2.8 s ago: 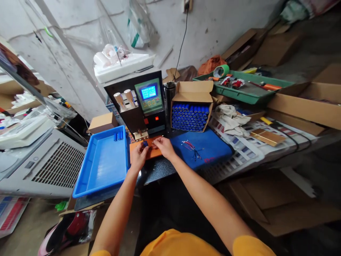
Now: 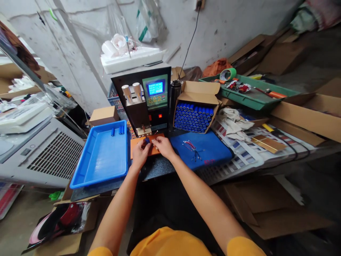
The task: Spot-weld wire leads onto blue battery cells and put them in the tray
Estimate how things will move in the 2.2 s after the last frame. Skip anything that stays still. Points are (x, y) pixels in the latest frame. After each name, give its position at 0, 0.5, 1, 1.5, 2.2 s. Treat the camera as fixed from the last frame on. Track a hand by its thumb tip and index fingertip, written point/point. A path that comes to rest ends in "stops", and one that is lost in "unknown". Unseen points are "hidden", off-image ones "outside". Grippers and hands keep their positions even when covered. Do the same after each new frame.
blue battery cell: (145, 143) (148, 142) (148, 142) (152, 146) (145, 143)
left hand: (150, 143)/(150, 140) (145, 149)/(146, 148) (148, 148)/(149, 150) (151, 149)/(152, 140) (149, 144)/(148, 146)
right hand: (151, 139)/(155, 145) (153, 138)/(155, 144) (149, 147)/(150, 147) (156, 139)/(157, 143) (157, 137)/(158, 142)

